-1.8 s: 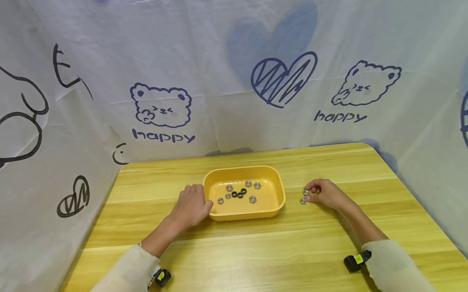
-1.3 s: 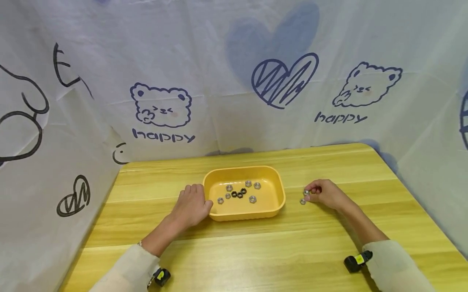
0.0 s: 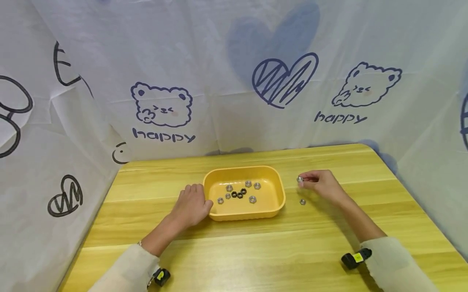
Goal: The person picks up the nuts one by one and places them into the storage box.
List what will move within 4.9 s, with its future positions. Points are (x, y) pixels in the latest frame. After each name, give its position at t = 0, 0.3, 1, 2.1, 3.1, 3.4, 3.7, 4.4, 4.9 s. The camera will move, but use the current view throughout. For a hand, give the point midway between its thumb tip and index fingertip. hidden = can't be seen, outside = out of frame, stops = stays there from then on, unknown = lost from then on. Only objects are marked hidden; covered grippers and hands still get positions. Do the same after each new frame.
silver hex nut: (300, 179) (294, 176) (281, 174) (259, 175) (249, 185) (248, 187) (250, 189) (248, 191) (247, 192)
right hand: (295, 179) (289, 176) (277, 174) (256, 176) (247, 185) (247, 188) (246, 190) stops

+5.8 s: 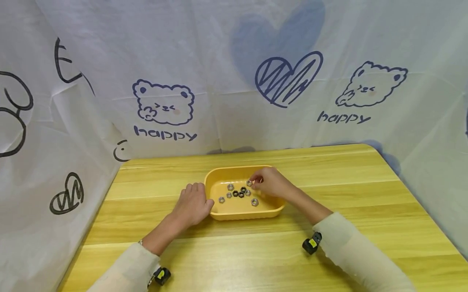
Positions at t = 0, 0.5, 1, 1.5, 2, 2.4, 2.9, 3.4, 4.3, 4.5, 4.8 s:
silver hex nut: (304, 202) (304, 202) (304, 202) (304, 202) (304, 202) (304, 201) (304, 201) (305, 201) (305, 195) (304, 191) (303, 188)
right hand: (249, 182) (253, 179) (270, 179) (282, 179) (292, 187) (294, 193) (297, 198) (298, 200) (299, 194) (299, 191) (298, 188)

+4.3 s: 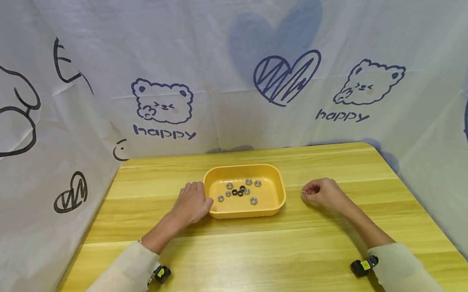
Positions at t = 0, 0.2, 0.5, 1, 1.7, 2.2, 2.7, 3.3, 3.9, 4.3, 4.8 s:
silver hex nut: (303, 192) (303, 189) (302, 186) (299, 182) (283, 178) (273, 179) (262, 182) (254, 185) (253, 186) stops
right hand: (298, 192) (298, 189) (297, 186) (293, 181) (279, 179) (269, 181) (259, 183) (251, 185) stops

